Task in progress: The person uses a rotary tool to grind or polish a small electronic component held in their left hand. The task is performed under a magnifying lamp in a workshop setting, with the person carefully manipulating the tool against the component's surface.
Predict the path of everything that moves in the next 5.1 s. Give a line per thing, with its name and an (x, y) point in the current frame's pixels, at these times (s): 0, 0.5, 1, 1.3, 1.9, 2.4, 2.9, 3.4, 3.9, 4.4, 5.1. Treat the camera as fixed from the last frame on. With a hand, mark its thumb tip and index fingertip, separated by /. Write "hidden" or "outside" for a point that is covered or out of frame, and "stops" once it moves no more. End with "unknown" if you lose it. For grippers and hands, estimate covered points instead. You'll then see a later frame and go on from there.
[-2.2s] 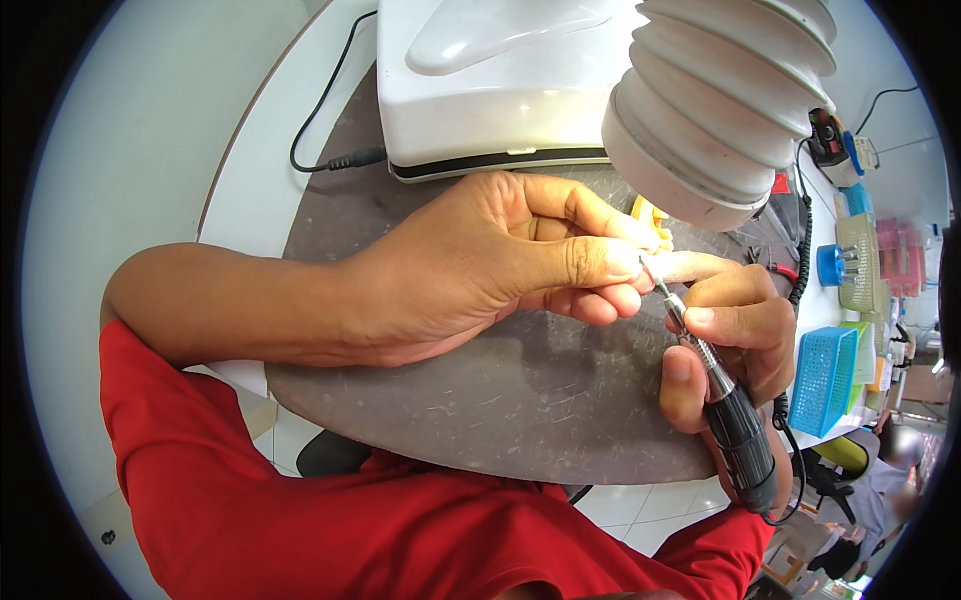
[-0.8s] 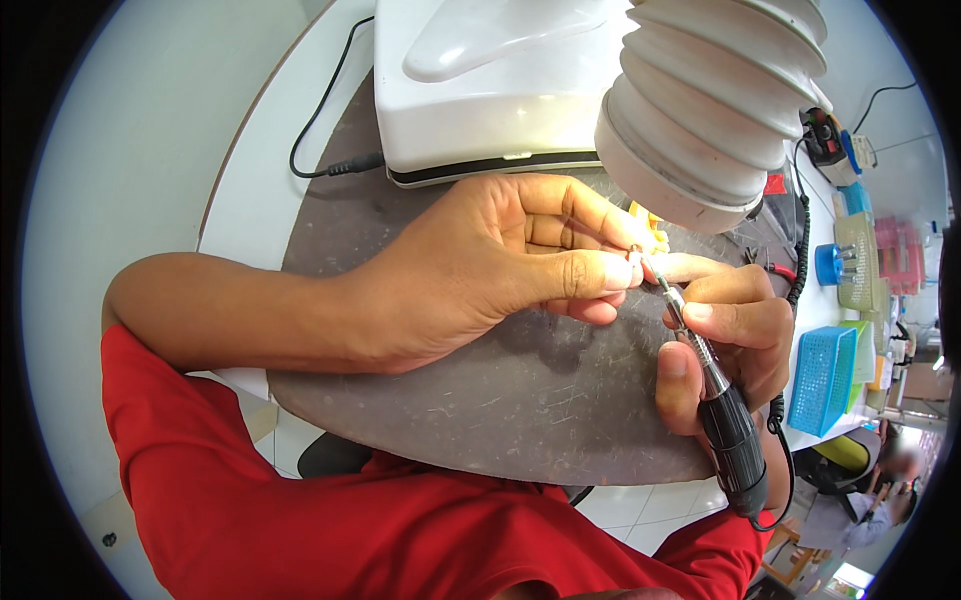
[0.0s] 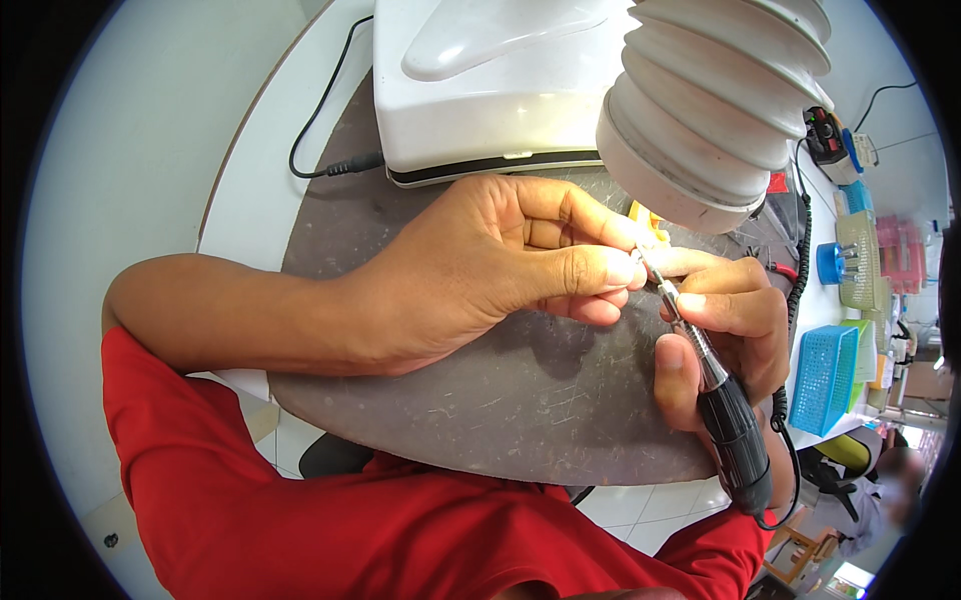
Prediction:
black and silver rotary tool: (721, 396) (722, 404) (722, 402) (724, 403) (721, 397) (730, 393) (706, 414) (713, 419) (713, 413) (717, 414) (700, 419)
small electronic component: (637, 253) (637, 256) (637, 254) (639, 255) (634, 253) (634, 250) (618, 257) (623, 265) (627, 258) (618, 259) (620, 239)
left hand: (620, 272)/(631, 245) (620, 268)/(628, 244) (619, 269)/(630, 245) (616, 271)/(625, 245) (619, 267)/(627, 241) (622, 267)/(630, 241) (621, 275)/(633, 249) (619, 282)/(625, 255) (620, 275)/(627, 249) (616, 285)/(624, 255) (618, 251)/(634, 227)
right hand: (652, 338)/(688, 311) (648, 341)/(685, 310) (652, 345)/(691, 309) (651, 346)/(688, 309) (651, 340)/(685, 308) (659, 338)/(696, 302) (646, 363)/(677, 320) (651, 366)/(685, 321) (659, 360)/(691, 313) (660, 370)/(692, 324) (635, 368)/(665, 330)

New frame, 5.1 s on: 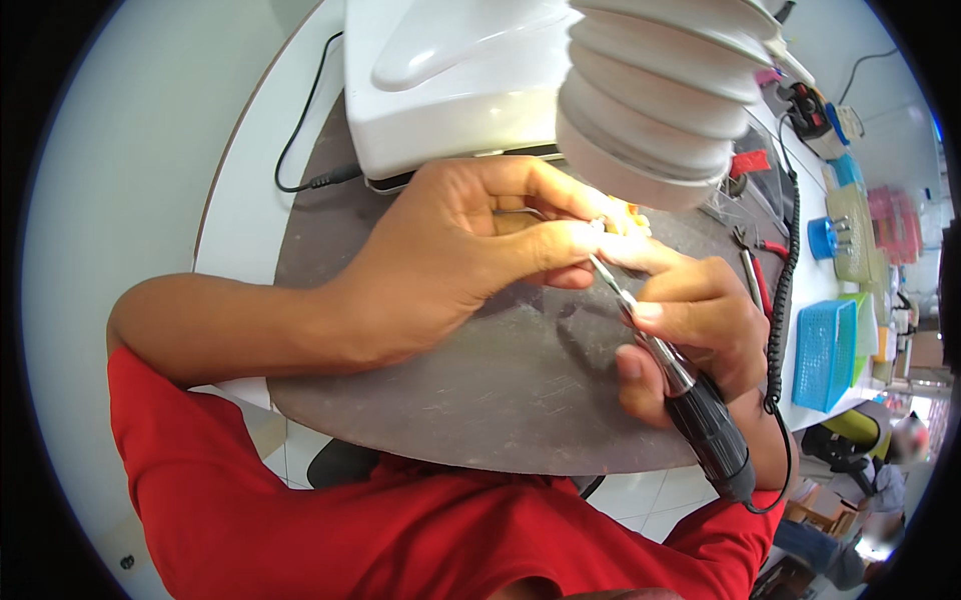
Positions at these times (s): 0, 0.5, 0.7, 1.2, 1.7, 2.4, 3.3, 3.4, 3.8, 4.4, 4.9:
black and silver rotary tool: (691, 399) (707, 380) (701, 378) (697, 379) (699, 376) (696, 375) (701, 374) (699, 382) (698, 380) (696, 382) (700, 375)
left hand: (595, 238)/(612, 214) (596, 246)/(605, 232) (596, 250)/(605, 242) (596, 253)/(604, 233) unknown
right hand: (623, 353)/(648, 313) (635, 319)/(673, 289) (632, 319)/(664, 288) (635, 326)/(661, 282) (638, 324)/(660, 281) (633, 322)/(658, 278) (641, 325)/(662, 279) (641, 328)/(661, 280) (639, 329)/(664, 284) (627, 321)/(655, 286) (637, 329)/(658, 281)

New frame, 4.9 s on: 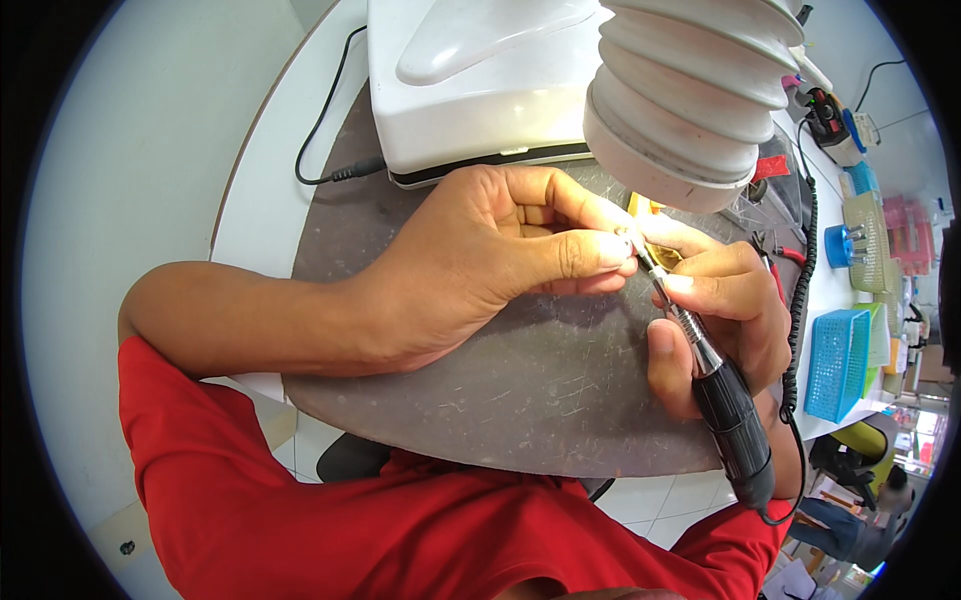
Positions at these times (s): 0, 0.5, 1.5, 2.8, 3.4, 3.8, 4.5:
left hand: (612, 250)/(617, 238) (614, 252)/(618, 235) (611, 253)/(619, 230) (621, 258)/(627, 248) (626, 260)/(632, 248) (633, 264)/(643, 252) (629, 254)/(638, 247)

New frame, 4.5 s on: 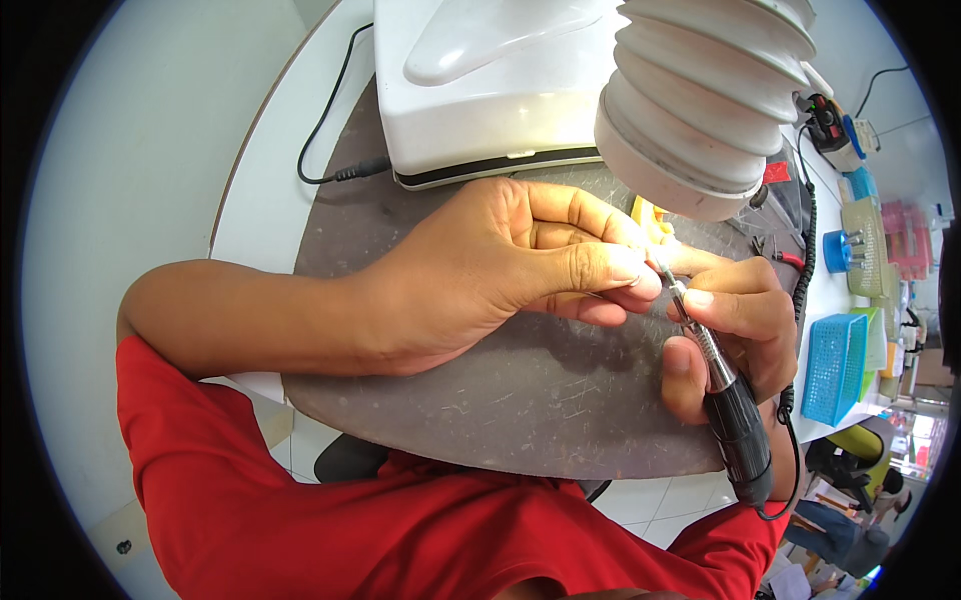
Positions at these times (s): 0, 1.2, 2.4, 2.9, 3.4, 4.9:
black and silver rotary tool: (727, 396) (719, 386) (737, 406) (721, 364) (733, 345) (725, 393)
left hand: (634, 258)/(641, 251) (623, 255)/(633, 250) (630, 248)/(631, 230) (629, 256)/(631, 248) (625, 269)/(637, 246) (624, 279)/(643, 240)
right hand: (666, 344)/(695, 296) (658, 341)/(684, 294) (671, 366)/(704, 320) (644, 285)/(687, 267) (653, 278)/(699, 251) (654, 334)/(702, 313)

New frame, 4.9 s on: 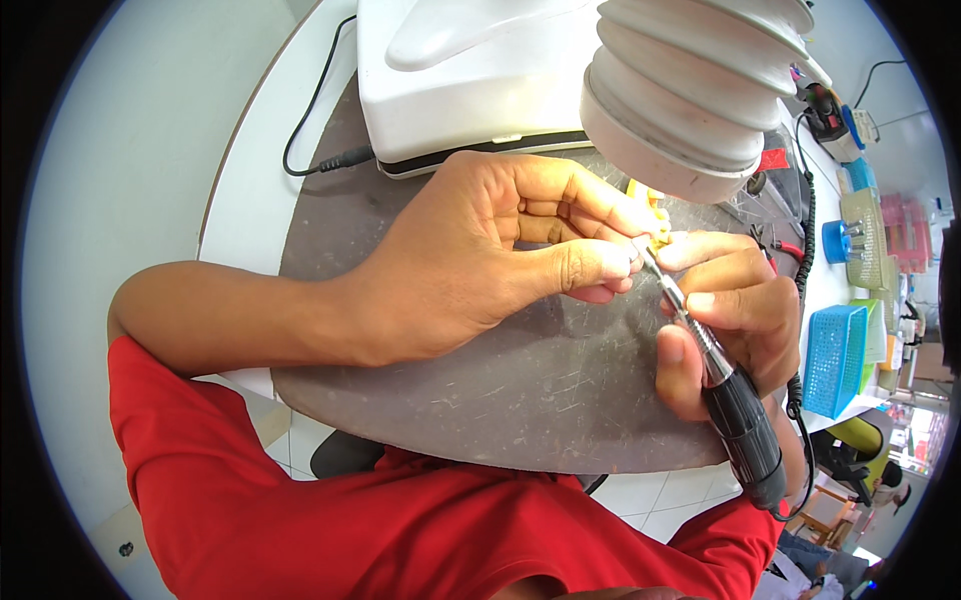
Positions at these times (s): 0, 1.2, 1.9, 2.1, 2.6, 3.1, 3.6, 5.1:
left hand: (619, 267)/(639, 227) (620, 252)/(633, 212) (629, 255)/(636, 212) (624, 255)/(632, 213) (623, 250)/(632, 215) stops
right hand: (650, 325)/(701, 303) (642, 329)/(703, 298) (656, 337)/(717, 307) (643, 340)/(710, 311) (637, 322)/(693, 295) (650, 323)/(690, 286) stops

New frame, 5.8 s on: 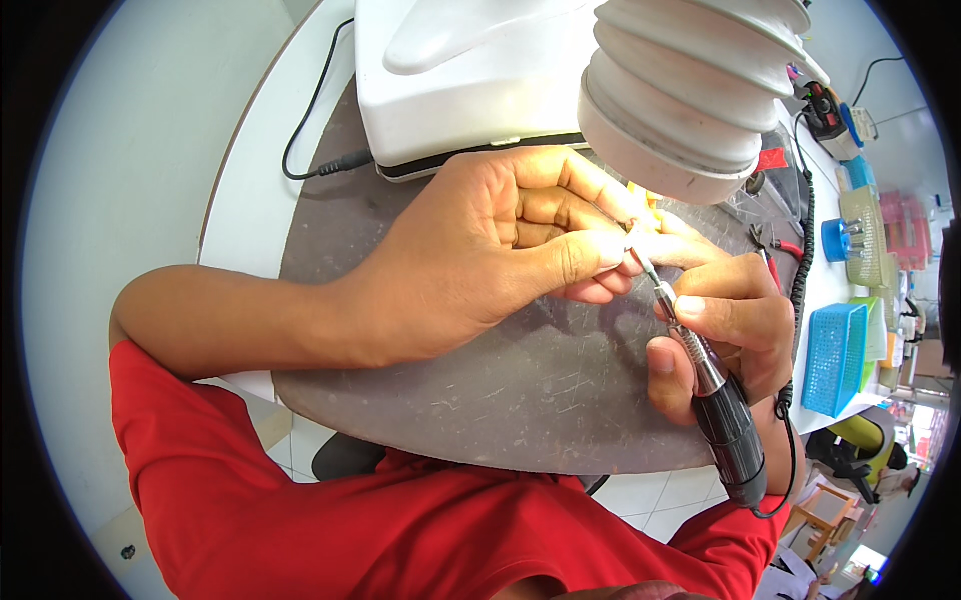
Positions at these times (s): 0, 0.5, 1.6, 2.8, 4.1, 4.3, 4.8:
black and silver rotary tool: (716, 397) (720, 388) (714, 387) (735, 341) (726, 368) (727, 368) (720, 357)
small electronic component: (628, 237) (628, 241) (625, 248) (637, 256) (631, 240) (632, 238) (624, 229)
left hand: (618, 245)/(630, 206) (616, 255)/(627, 220) (614, 269)/(623, 232) (616, 257)/(633, 237) (622, 253)/(636, 229) (620, 248)/(636, 231) (616, 239)/(636, 233)
right hand: (637, 341)/(692, 306) (663, 322)/(694, 286) (657, 330)/(678, 291) (649, 269)/(681, 234) (658, 315)/(698, 280) (657, 317)/(698, 282) (648, 307)/(688, 273)

